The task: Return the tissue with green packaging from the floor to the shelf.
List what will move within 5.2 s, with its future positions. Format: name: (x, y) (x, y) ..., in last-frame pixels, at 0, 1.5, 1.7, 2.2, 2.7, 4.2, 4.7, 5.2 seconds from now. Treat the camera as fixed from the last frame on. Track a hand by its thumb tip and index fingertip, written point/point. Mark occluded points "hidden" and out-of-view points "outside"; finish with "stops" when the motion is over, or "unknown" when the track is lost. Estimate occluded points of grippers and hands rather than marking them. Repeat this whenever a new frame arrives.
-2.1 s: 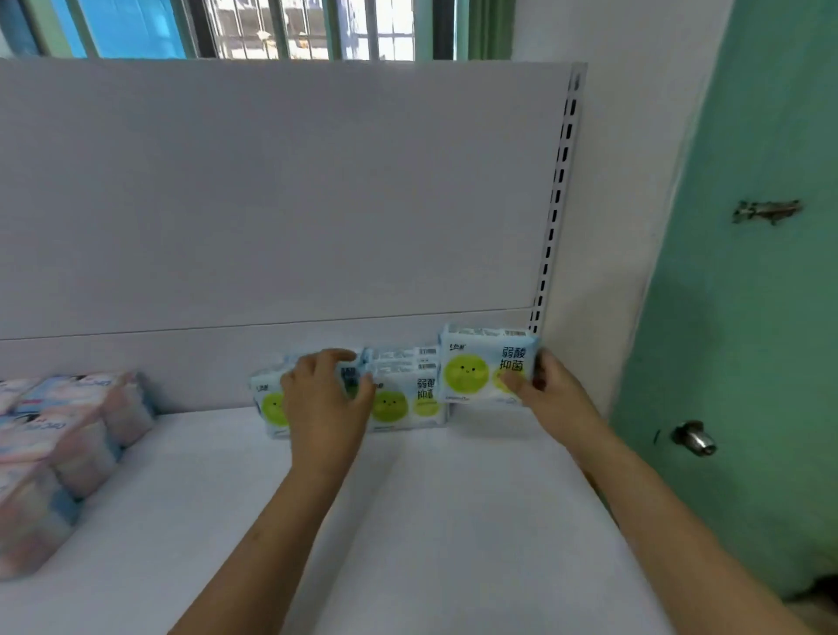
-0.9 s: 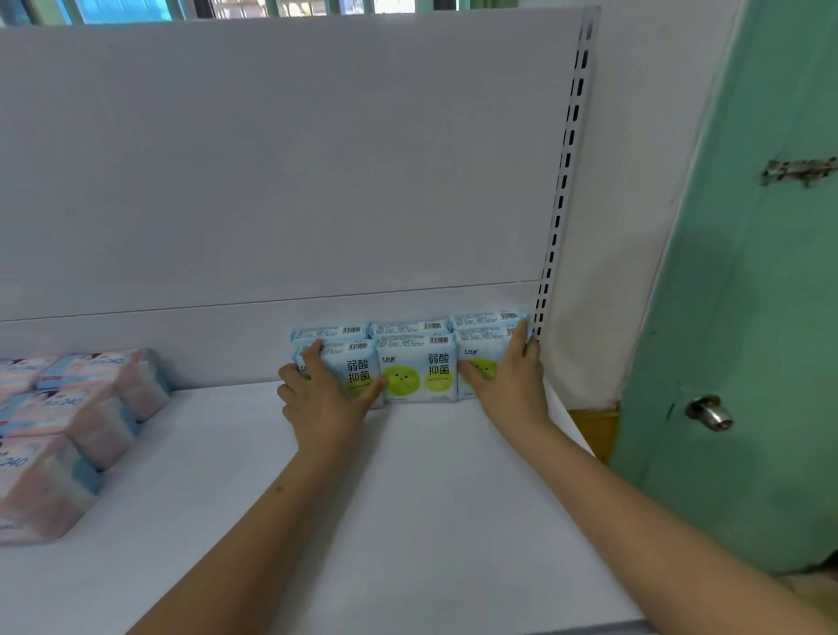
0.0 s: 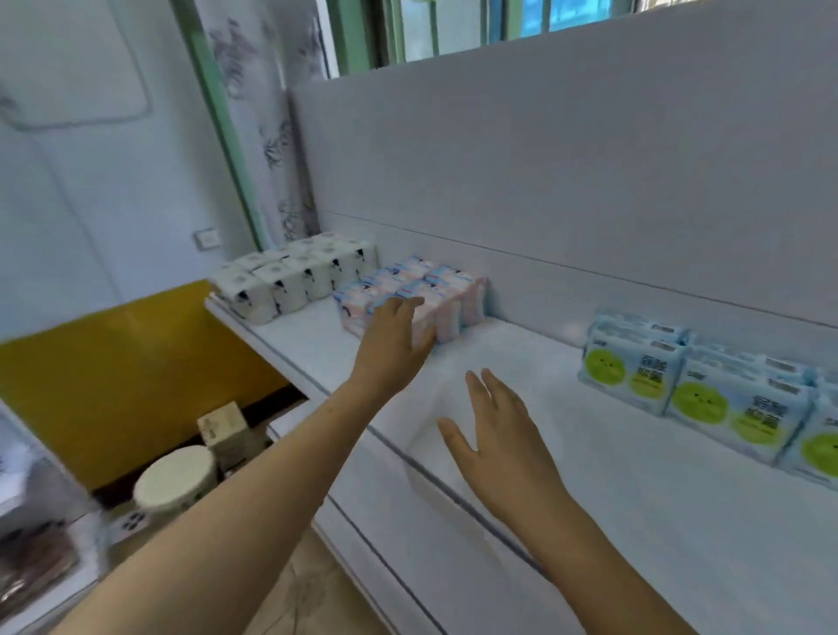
left hand: (431, 327)/(419, 303) outside outside outside outside outside outside outside
right hand: (444, 412)/(473, 364) outside outside outside outside outside outside outside

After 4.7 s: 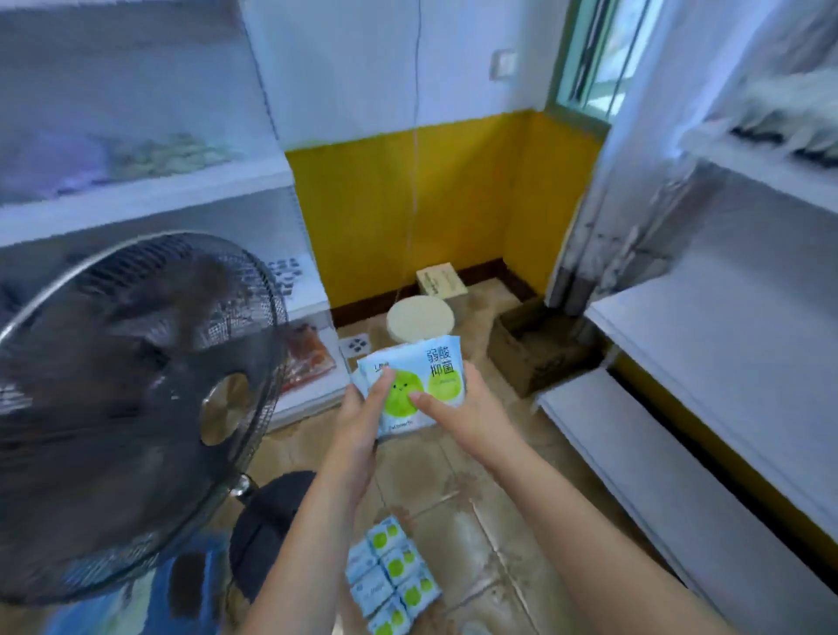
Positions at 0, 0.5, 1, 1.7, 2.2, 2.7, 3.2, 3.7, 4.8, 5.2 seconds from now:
blue-green tissue pack: (414, 382) outside hidden hidden hidden outside outside outside hidden hidden
left hand: (394, 375)/(396, 367) outside unknown
right hand: (413, 400)/(431, 381) outside unknown

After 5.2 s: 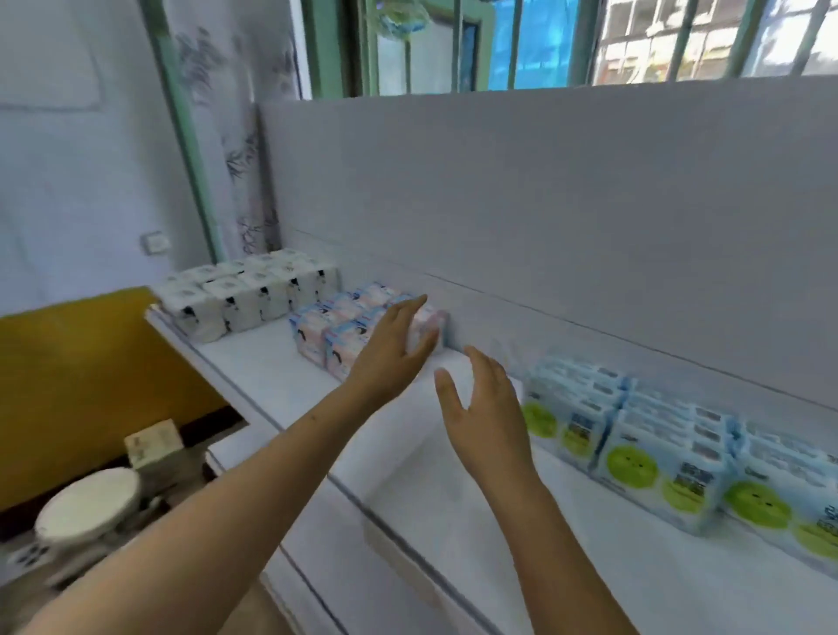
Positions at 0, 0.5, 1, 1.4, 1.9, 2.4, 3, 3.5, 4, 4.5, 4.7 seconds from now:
left hand: (436, 324)/(423, 294) outside outside outside outside outside outside outside outside outside outside
right hand: (441, 369)/(466, 341) outside/(20, 481) outside outside outside outside outside outside outside outside outside

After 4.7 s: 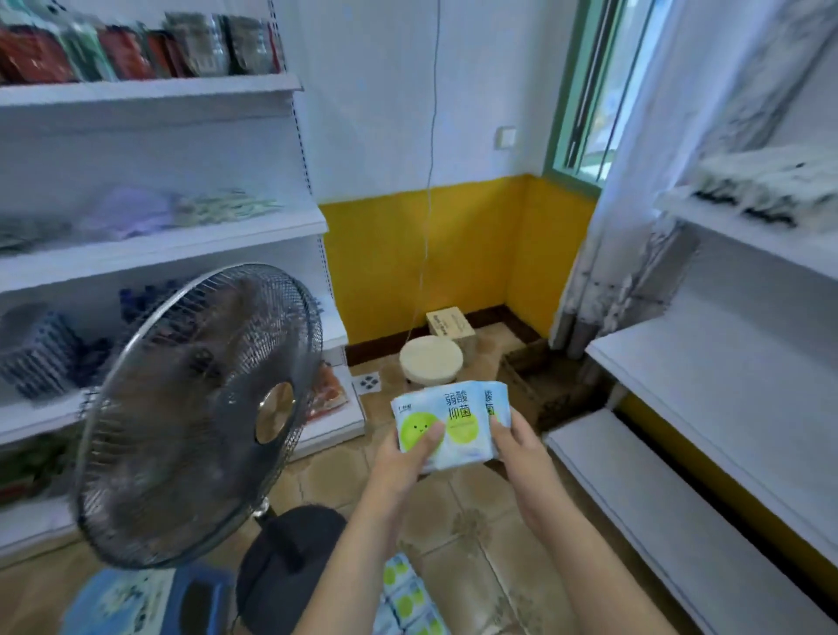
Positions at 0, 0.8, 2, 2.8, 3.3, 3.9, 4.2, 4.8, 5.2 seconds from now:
blue-green tissue pack: (441, 427) outside hidden outside outside outside outside hidden hidden
blue-green tissue pack: (498, 411) outside hidden outside hidden outside stops
left hand: (448, 426)/(441, 423) outside unknown
right hand: (490, 420)/(481, 406) outside unknown

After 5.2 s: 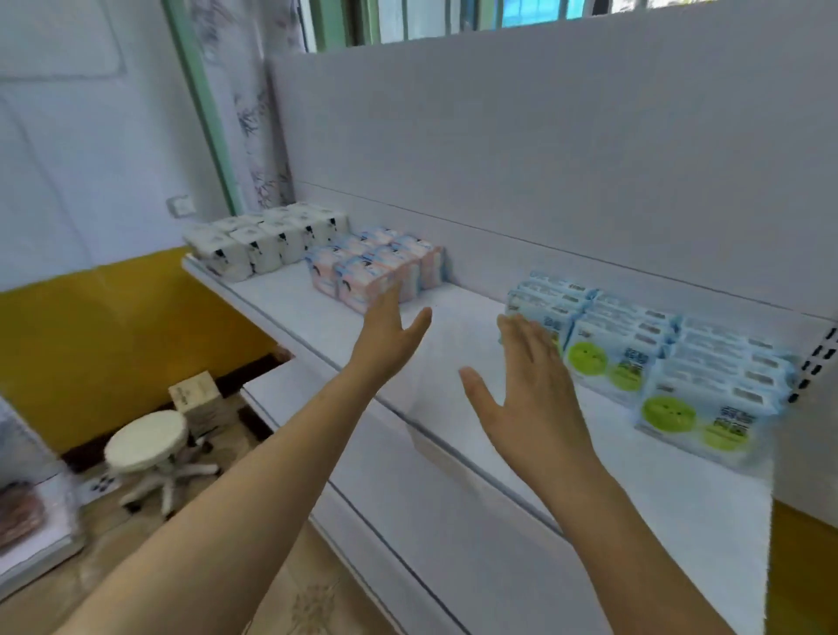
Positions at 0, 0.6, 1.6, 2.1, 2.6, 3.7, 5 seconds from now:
left hand: (429, 307)/(397, 276) outside outside outside outside outside outside
right hand: (469, 362)/(508, 306) outside outside outside outside outside outside

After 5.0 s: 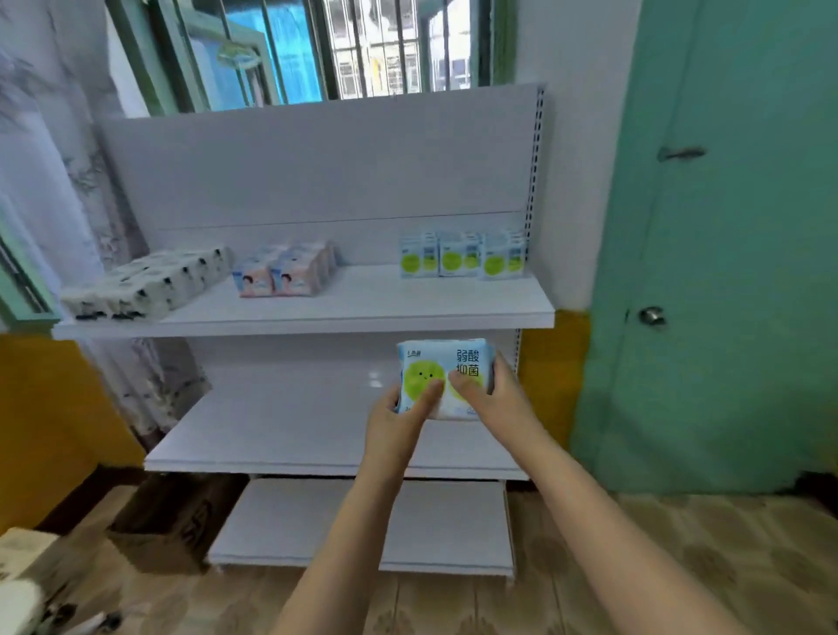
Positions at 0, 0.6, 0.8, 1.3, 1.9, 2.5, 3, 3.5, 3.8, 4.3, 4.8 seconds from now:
blue-green tissue pack: (444, 378) (470, 274) (452, 251) (456, 230) (459, 241) (458, 233) (468, 230) (468, 230) (468, 230) hidden hidden
blue-green tissue pack: hidden (442, 274) (423, 269) (410, 261) (414, 266) (415, 264) (419, 264) (419, 264) (419, 264) (419, 264) hidden
left hand: (439, 385)/(440, 390) (442, 276)/(445, 289) (432, 263)/(440, 269) (408, 259)/(405, 255) (410, 265)/(406, 255) (426, 269)/(395, 248) (456, 260)/(421, 233) (452, 234)/(431, 213) (397, 223)/(380, 210) (261, 300)/(234, 295) outside
right hand: (447, 372)/(461, 356) (474, 280)/(483, 276) (457, 265)/(467, 260) (462, 252)/(468, 234) (466, 265)/(469, 242) (471, 267)/(473, 230) (502, 259)/(507, 233) (476, 241)/(480, 224) (423, 243)/(422, 228) (306, 316)/(293, 295) outside

